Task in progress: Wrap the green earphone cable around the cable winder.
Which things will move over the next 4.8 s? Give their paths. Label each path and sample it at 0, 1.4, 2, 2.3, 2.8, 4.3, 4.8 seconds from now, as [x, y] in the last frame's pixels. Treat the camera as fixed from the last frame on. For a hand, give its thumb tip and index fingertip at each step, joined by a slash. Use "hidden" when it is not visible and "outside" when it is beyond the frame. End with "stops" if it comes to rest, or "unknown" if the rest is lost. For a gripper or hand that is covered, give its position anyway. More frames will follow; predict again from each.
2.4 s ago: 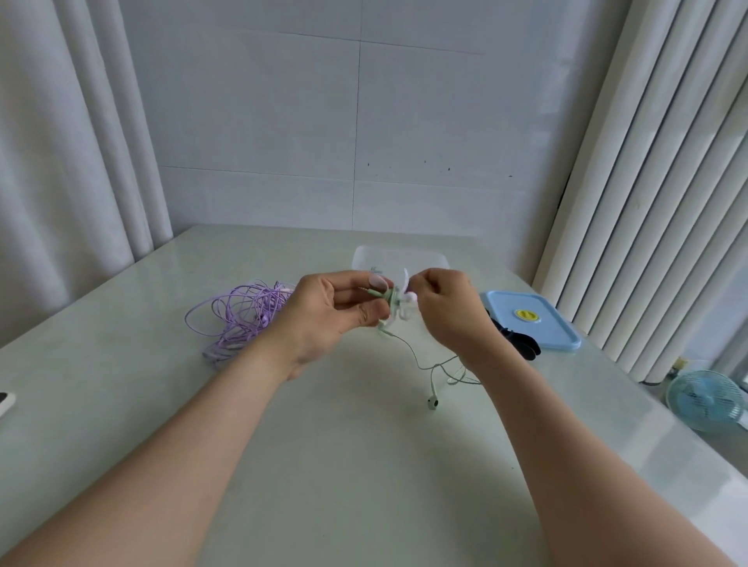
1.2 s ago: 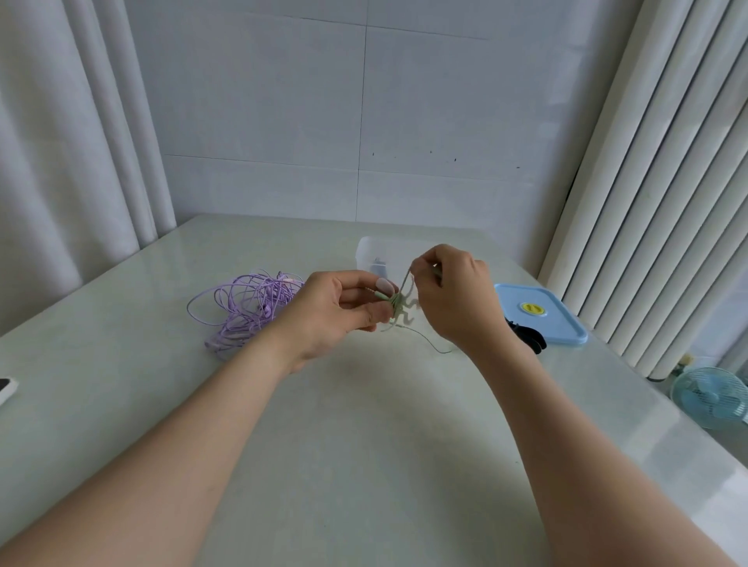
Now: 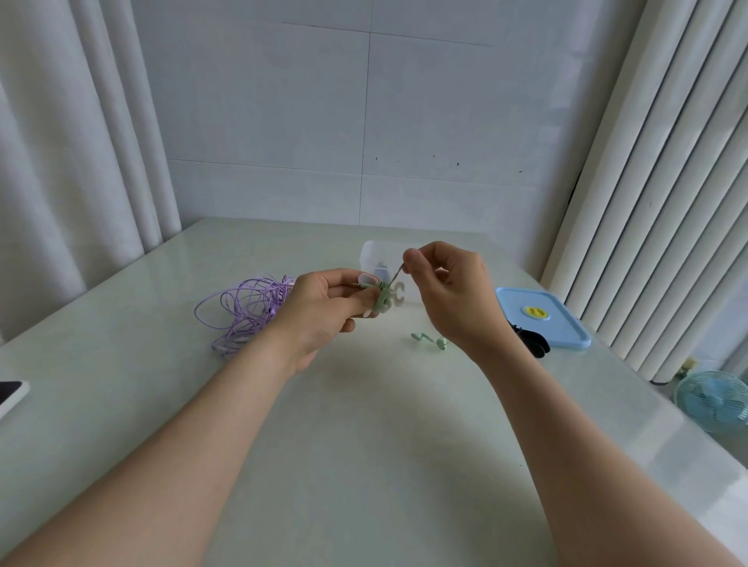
green earphones: [385, 297] [372, 287] [397, 301] [359, 247] [345, 253] [328, 285] [331, 298]
white cable winder: [390, 295] [372, 285] [410, 296] [372, 248] [355, 258] [337, 285] [335, 288]
left hand: [379, 293]/[376, 286] [365, 283]/[356, 277] [388, 300]/[396, 286] [359, 251]/[381, 243] [346, 254]/[364, 252] [371, 305]/[346, 266] [365, 295]/[347, 268]
right hand: [413, 251]/[408, 274] [383, 305]/[380, 332] [428, 268]/[431, 297] [400, 265]/[392, 294] [390, 286]/[385, 301] [399, 298]/[399, 306] [388, 306]/[382, 302]

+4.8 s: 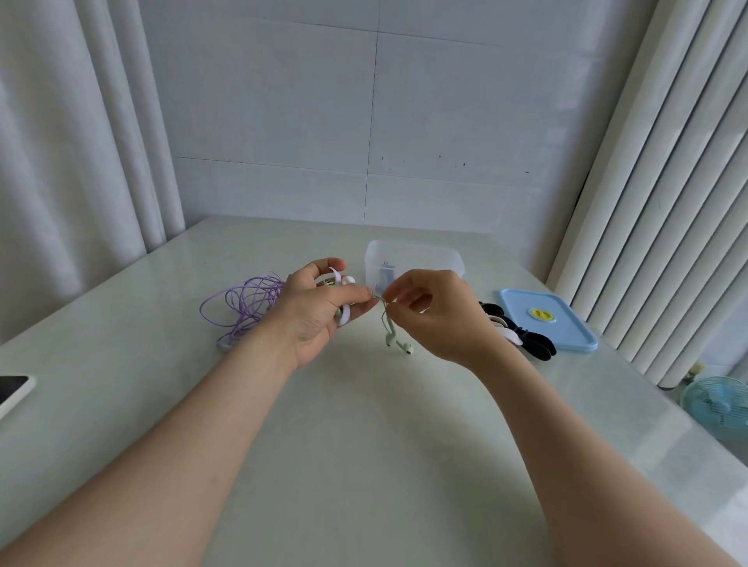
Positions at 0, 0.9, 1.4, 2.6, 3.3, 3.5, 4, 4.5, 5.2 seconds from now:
green earphones: [337, 297] [346, 298] [352, 304] [386, 307] [389, 315] [382, 305] [366, 284] [367, 286] [400, 290]
white cable winder: [340, 288] [357, 292] [362, 296] [393, 313] [400, 311] [393, 296] [374, 278] [372, 278] [401, 281]
left hand: [371, 295]/[352, 267] [357, 267]/[345, 271] [360, 285]/[361, 276] [388, 280]/[404, 287] [388, 301]/[398, 294] [378, 283]/[389, 286] [351, 262]/[365, 272] [345, 270]/[373, 277] [404, 298]/[382, 278]
right hand: [394, 306]/[387, 302] [412, 307]/[384, 317] [401, 327]/[394, 346] [412, 270]/[406, 297] [417, 283]/[417, 291] [409, 300]/[404, 312] [381, 305]/[365, 312] [393, 299]/[382, 314] [405, 275]/[388, 281]

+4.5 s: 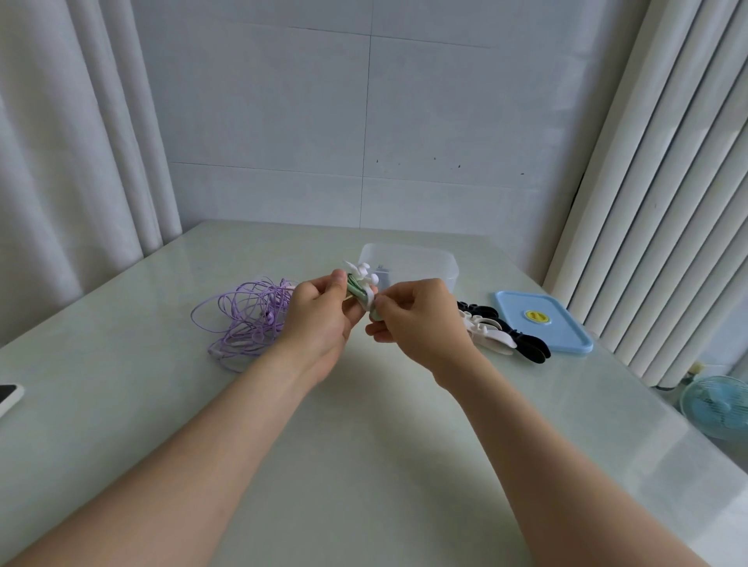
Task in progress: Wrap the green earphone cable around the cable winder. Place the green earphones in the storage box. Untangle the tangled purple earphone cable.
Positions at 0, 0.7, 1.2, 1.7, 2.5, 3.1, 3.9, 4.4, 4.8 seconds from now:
green earphones: [359, 290] [391, 294] [434, 285] [424, 288] hidden hidden hidden hidden hidden
white cable winder: [365, 282] [393, 285] [430, 275] [416, 276] hidden hidden hidden hidden hidden
tangled purple earphones: [251, 319] [251, 319] [251, 319] [251, 319] [251, 319] [251, 319] [268, 320] [326, 309] [333, 313]
clear plastic storage box: [409, 268] [409, 268] [409, 268] [393, 273] [393, 269] [391, 275] stops
left hand: [337, 275]/[365, 281] [395, 302]/[373, 282] [353, 283]/[377, 260] [357, 297]/[365, 288] [364, 294]/[351, 271] [318, 271]/[337, 250] [298, 290]/[304, 275] [293, 276]/[305, 269] [303, 272]/[283, 258]
right hand: [385, 303]/[374, 318] [396, 279]/[380, 285] [451, 257]/[435, 267] [422, 247]/[421, 255] [378, 269]/[385, 277] [369, 285]/[372, 267] [315, 335]/[317, 330] [387, 307]/[386, 317] [434, 290]/[417, 290]

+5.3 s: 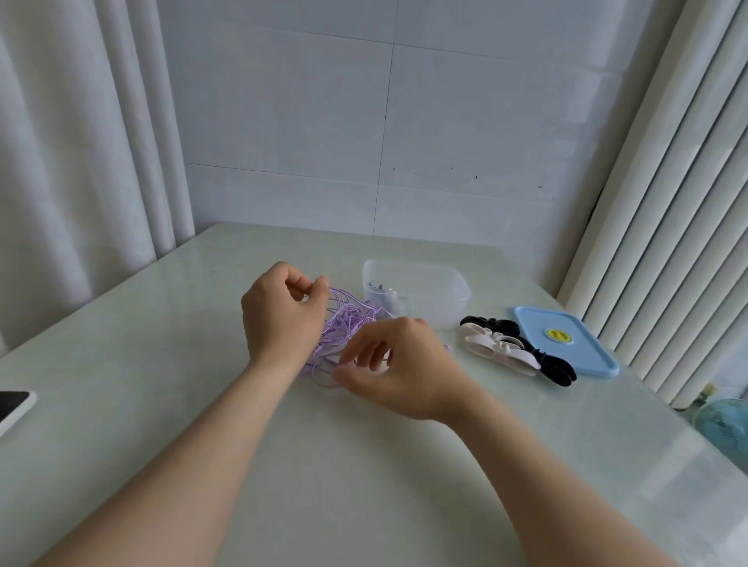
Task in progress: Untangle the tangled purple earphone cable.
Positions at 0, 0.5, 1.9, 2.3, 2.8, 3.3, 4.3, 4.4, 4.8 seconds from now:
tangled purple earphones: [345, 326] [354, 322] [374, 312] [388, 317] [358, 331] [374, 318] [396, 296] [393, 297] [373, 303]
left hand: [319, 276]/[308, 293] [299, 310]/[322, 309] [401, 365]/[387, 357] [388, 300]/[388, 308] [361, 258]/[369, 263] [405, 298]/[371, 271] [390, 296]/[381, 279] [388, 292]/[376, 275] [342, 272]/[351, 275]
right hand: [340, 372]/[345, 367] [427, 340]/[431, 344] [435, 297]/[431, 314] [456, 315]/[452, 318] [379, 310]/[373, 306] [403, 285]/[399, 292] [427, 274]/[413, 275] [420, 275]/[402, 277] [405, 283]/[394, 296]

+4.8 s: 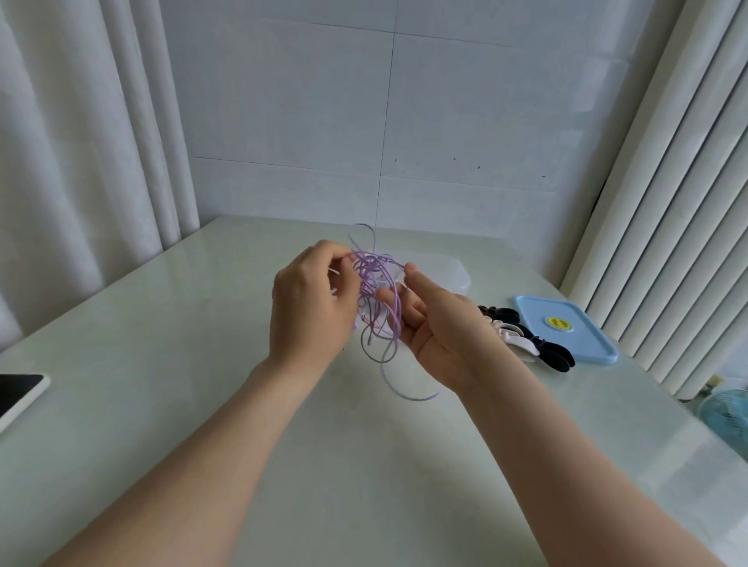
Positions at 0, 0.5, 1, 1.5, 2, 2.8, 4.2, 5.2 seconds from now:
tangled purple earphones: [373, 290] [367, 317] [386, 323] [361, 306] [359, 302] [372, 325] [373, 316] [376, 322]
left hand: [342, 259]/[350, 262] [355, 258]/[368, 260] [380, 301]/[359, 320] [339, 302]/[330, 289] [322, 281]/[330, 289] [316, 303]/[347, 303] [364, 275]/[365, 256] [360, 277]/[381, 289]
right hand: [403, 269]/[393, 283] [408, 272]/[398, 250] [410, 246]/[401, 274] [436, 225]/[417, 240] [449, 321]/[442, 328] [396, 301]/[390, 302] [399, 286]/[389, 296] [416, 289]/[395, 296]

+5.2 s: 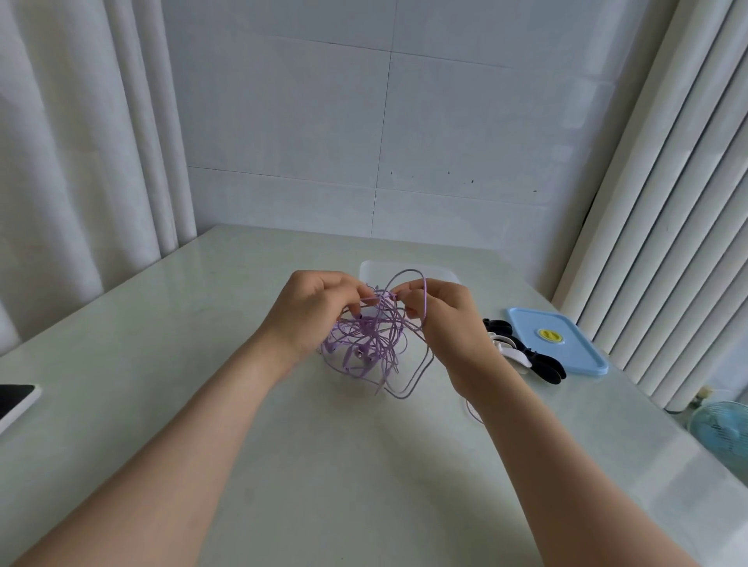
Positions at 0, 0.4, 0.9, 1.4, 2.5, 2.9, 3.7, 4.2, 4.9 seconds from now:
tangled purple earphones: [372, 333] [370, 345] [364, 346] [384, 350] [362, 344] [357, 342] [376, 335] [367, 335] [378, 324]
left hand: [356, 288]/[376, 300] [371, 298]/[384, 300] [323, 260]/[333, 268] [397, 315]/[389, 313] [330, 256]/[338, 275] [288, 268]/[283, 266] [357, 316]/[353, 320] [323, 246]/[328, 254] [339, 272]/[330, 282]
right hand: [411, 300]/[390, 307] [378, 289]/[379, 263] [389, 321]/[378, 318] [404, 281]/[403, 308] [371, 320]/[388, 309] [388, 351]/[377, 329] [403, 315]/[394, 294] [391, 337]/[386, 319] [414, 288]/[407, 295]

